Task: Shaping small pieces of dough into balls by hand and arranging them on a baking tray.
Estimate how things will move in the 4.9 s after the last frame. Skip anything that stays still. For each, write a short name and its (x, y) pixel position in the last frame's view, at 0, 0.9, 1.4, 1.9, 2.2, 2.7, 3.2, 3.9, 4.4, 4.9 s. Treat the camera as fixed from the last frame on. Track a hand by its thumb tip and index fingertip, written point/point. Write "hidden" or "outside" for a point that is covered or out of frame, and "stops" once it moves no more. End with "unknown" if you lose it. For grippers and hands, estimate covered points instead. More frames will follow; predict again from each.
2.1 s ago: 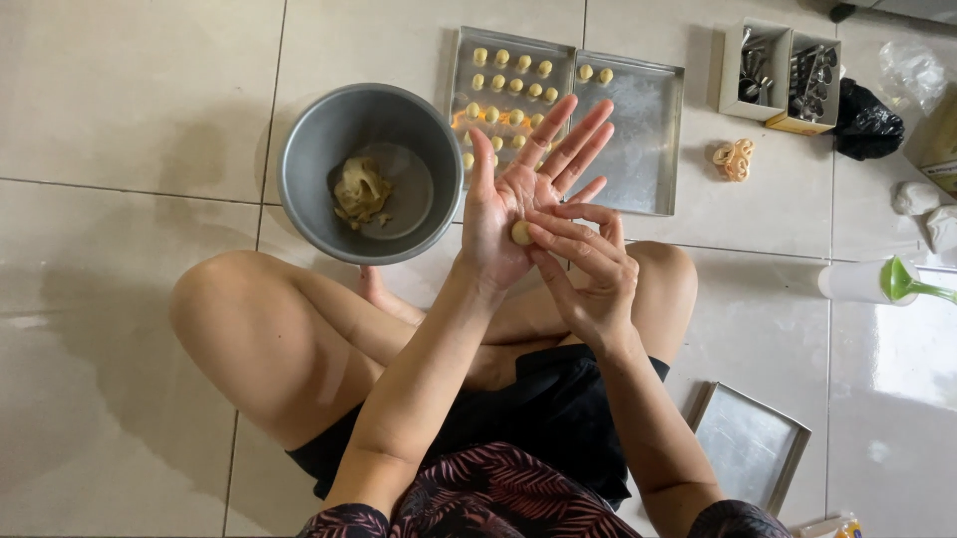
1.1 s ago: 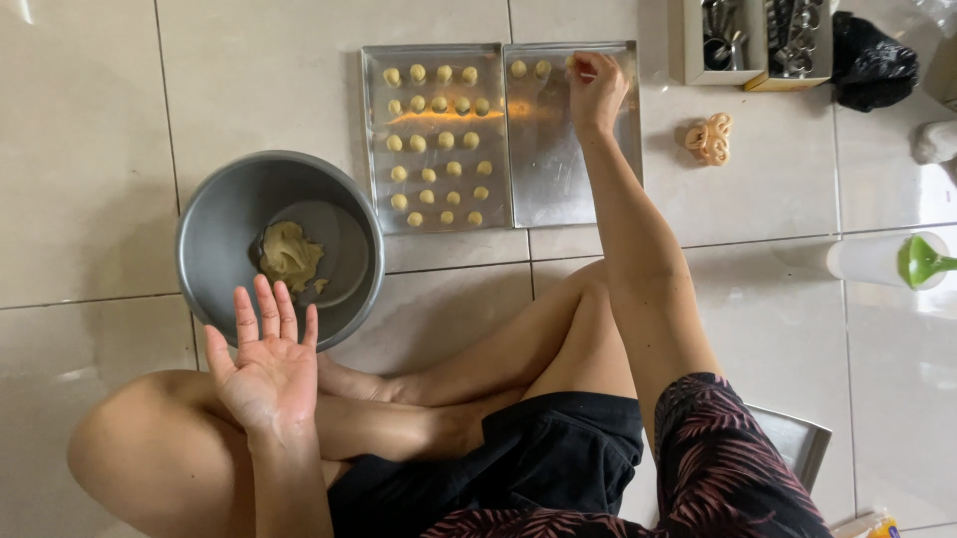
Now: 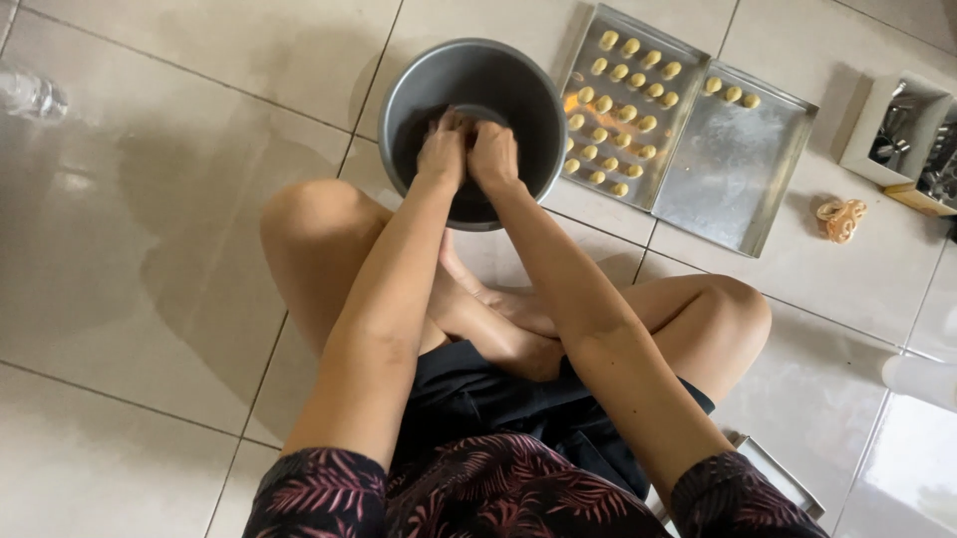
small yellow dough ball: hidden (499, 162) (551, 219) (647, 322) (664, 318) (632, 333) (634, 331) (623, 330) (624, 337) (610, 329)
left hand: (462, 152)/(470, 123) (458, 139)/(459, 126) (627, 288)/(655, 264) (640, 341)/(647, 337) (659, 379)/(692, 368) (632, 328)/(649, 310) (626, 326)/(628, 316) (636, 343)/(634, 312) (640, 353)/(639, 318) (629, 342)/(632, 314)
right hand: (472, 151)/(468, 140) (496, 170)/(503, 169) (601, 288)/(630, 276) (637, 329)/(658, 324) (677, 330)/(676, 322) (613, 337)/(643, 321) (610, 338)/(639, 308) (631, 326)/(633, 323) (634, 333)/(633, 332) (619, 330)/(623, 329)

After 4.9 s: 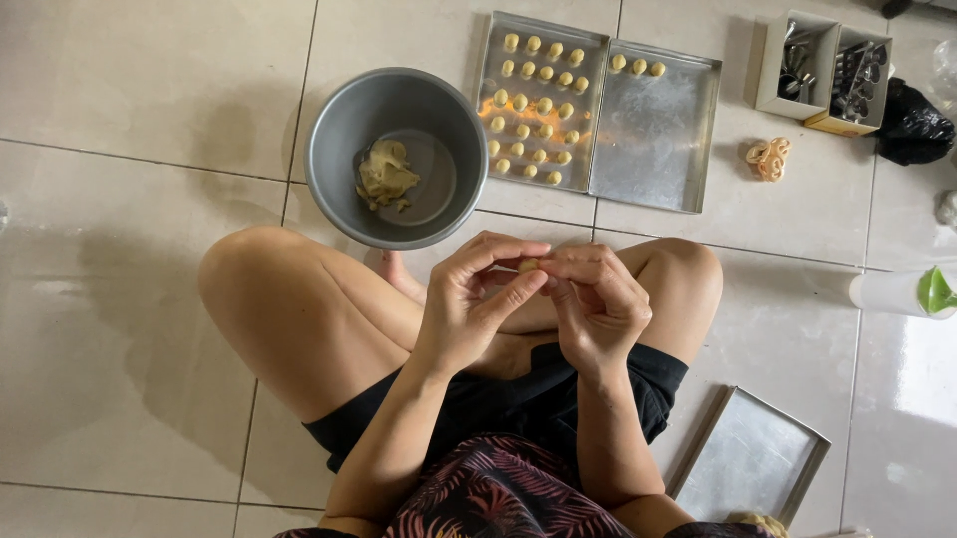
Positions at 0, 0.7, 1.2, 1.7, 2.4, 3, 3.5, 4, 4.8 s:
small yellow dough ball: (529, 266) (517, 278) (484, 276) (383, 276) hidden hidden hidden hidden (563, 269)
left hand: (548, 273)/(546, 248) (535, 287)/(528, 274) (511, 291)/(502, 274) (414, 290)/(401, 269) (467, 248)/(484, 221) (496, 196)/(589, 164) (476, 181)/(581, 171) (478, 165)/(587, 145) (521, 151)/(641, 134)
right hand: (539, 266)/(541, 264) (529, 273)/(539, 279) (503, 279)/(506, 274) (601, 157)/(612, 144) (470, 268)/(460, 245) (482, 300)/(532, 142) (516, 286)/(542, 120) (529, 284)/(560, 127) (579, 269)/(589, 224)

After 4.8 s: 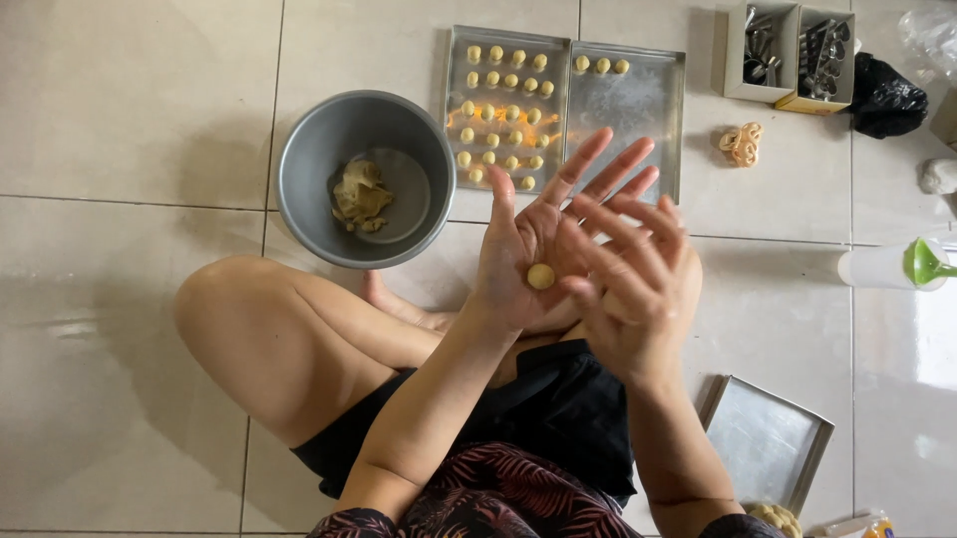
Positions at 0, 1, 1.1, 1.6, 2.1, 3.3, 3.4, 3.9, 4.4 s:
small yellow dough ball: (540, 276) (514, 243) (513, 244) (514, 249) (653, 132) (627, 66) stops
left hand: (485, 164)/(606, 132) (456, 169)/(558, 128) (473, 187)/(559, 132) (453, 171)/(555, 135) (341, 176)/(377, 148) (266, 143)/(280, 112) (318, 133)/(326, 113) (371, 208)/(373, 185) (364, 194)/(373, 195)
right hand: (552, 277)/(559, 231) (619, 239)/(628, 211) (573, 249)/(574, 224) (525, 266)/(542, 227) (645, 136)/(656, 119) (582, 108)/(580, 76) (470, 179)/(456, 162) (400, 202)/(403, 188) (396, 201)/(404, 191)

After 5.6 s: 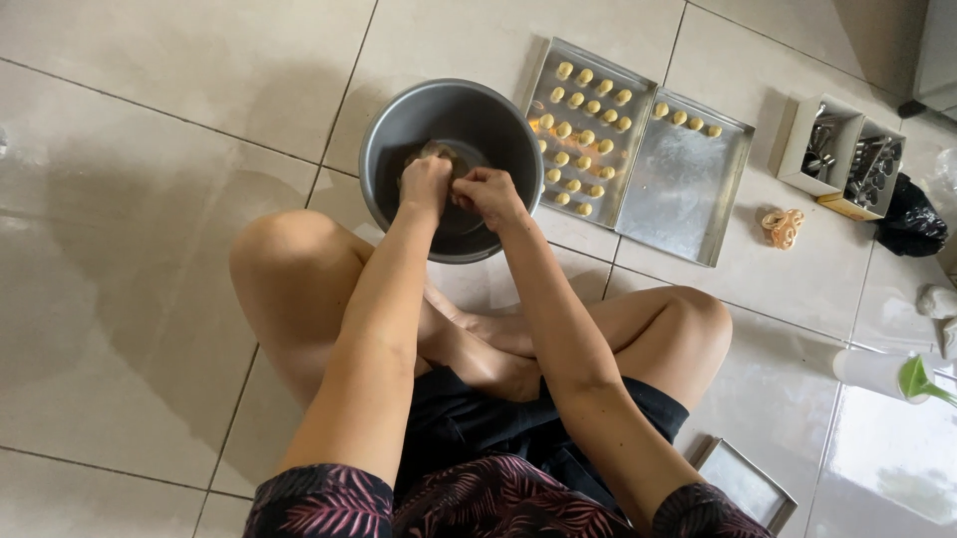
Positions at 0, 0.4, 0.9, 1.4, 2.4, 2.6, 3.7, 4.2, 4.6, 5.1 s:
small yellow dough ball: (459, 194) (533, 207) (588, 244) (604, 238) (573, 246) (579, 248) (574, 247) (567, 244) (527, 210) (532, 207)
left hand: (431, 176)/(438, 178) (444, 175)/(443, 153) (586, 254)/(595, 231) (581, 249)/(596, 214) (577, 244)/(586, 232) (587, 257)/(592, 235) (578, 250)/(580, 238) (579, 252)/(580, 237) (525, 200)/(537, 194) (523, 201)/(541, 158)
right hand: (452, 187)/(457, 188) (541, 219)/(537, 205) (593, 248)/(604, 244) (611, 246)/(620, 235) (575, 254)/(586, 248) (586, 251)/(590, 251) (579, 253)/(581, 250) (586, 250)/(589, 251) (642, 218)/(645, 211) (563, 220)/(587, 193)

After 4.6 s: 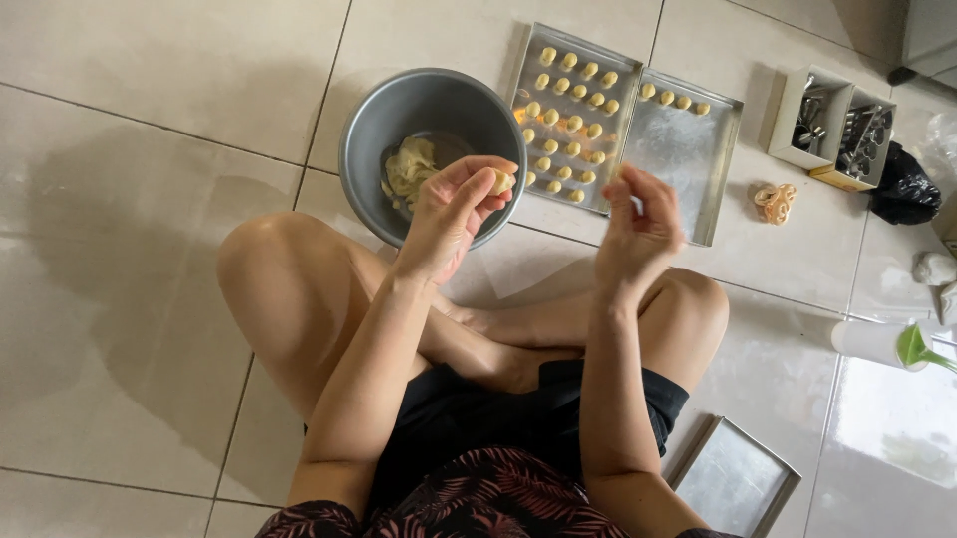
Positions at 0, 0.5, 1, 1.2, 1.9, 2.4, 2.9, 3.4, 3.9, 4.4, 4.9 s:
small yellow dough ball: (501, 182) (506, 178) (494, 231) hidden hidden hidden (488, 226) (492, 226) (690, 131) (731, 111) (740, 116)
left hand: (498, 172)/(510, 166) (495, 172)/(511, 128) (462, 154)/(546, 131) (400, 149)/(506, 108) (419, 157)/(535, 123) (432, 162)/(533, 123) (417, 154)/(532, 118) (433, 156)/(551, 130) (407, 143)/(479, 120) (416, 117)/(466, 96) (421, 106)/(460, 90)
right hand: (618, 183)/(621, 175) (536, 187)/(558, 159) (522, 222)/(545, 129) (423, 321)/(407, 211) (460, 261)/(485, 119) (467, 285)/(445, 147) (483, 233)/(481, 212) (495, 246)/(495, 220) (689, 133)/(700, 122) (731, 111)/(740, 98) (742, 93)/(765, 64)

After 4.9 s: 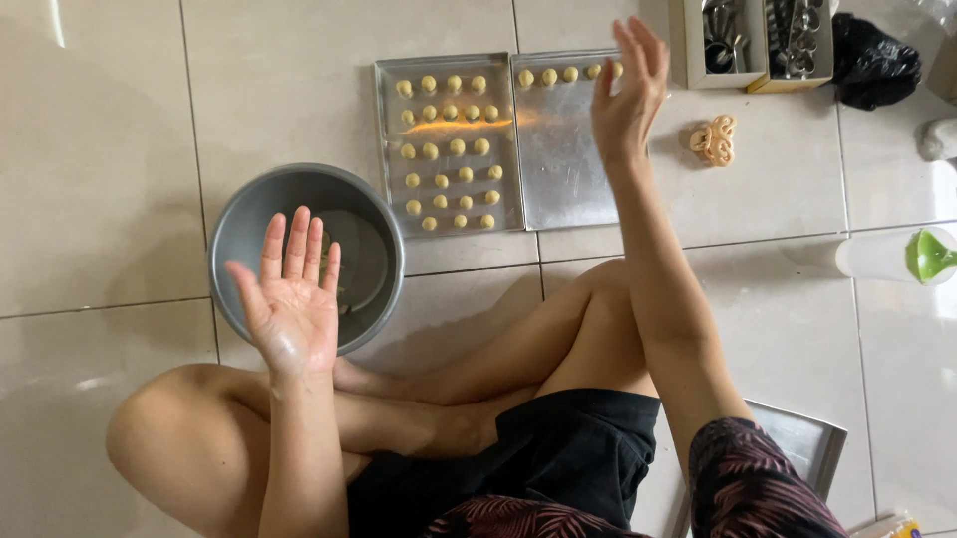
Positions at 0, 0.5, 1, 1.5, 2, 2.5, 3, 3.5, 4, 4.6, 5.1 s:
small yellow dough piece: hidden hidden hidden hidden (386, 311) (425, 326) (475, 297) (445, 347) (471, 345) (458, 376) (448, 373)
left hand: (229, 269)/(280, 219) (341, 274)/(348, 227) (339, 259)/(342, 256) (328, 268)/(329, 260) (333, 254)/(336, 242) (408, 332)/(409, 314) (330, 320)/(330, 284) (440, 367)/(427, 339) (454, 406)/(469, 393) (429, 384)/(446, 364) (450, 386)/(440, 348)
right hand: (611, 57)/(614, 22) (362, 264)/(357, 233) (355, 246)/(351, 239) (354, 266)/(355, 258) (391, 319)/(393, 301) (411, 334)/(418, 310) (483, 311)/(484, 287) (458, 347)/(462, 315) (485, 341)/(489, 313) (466, 370)/(470, 348) (459, 365)/(463, 355)

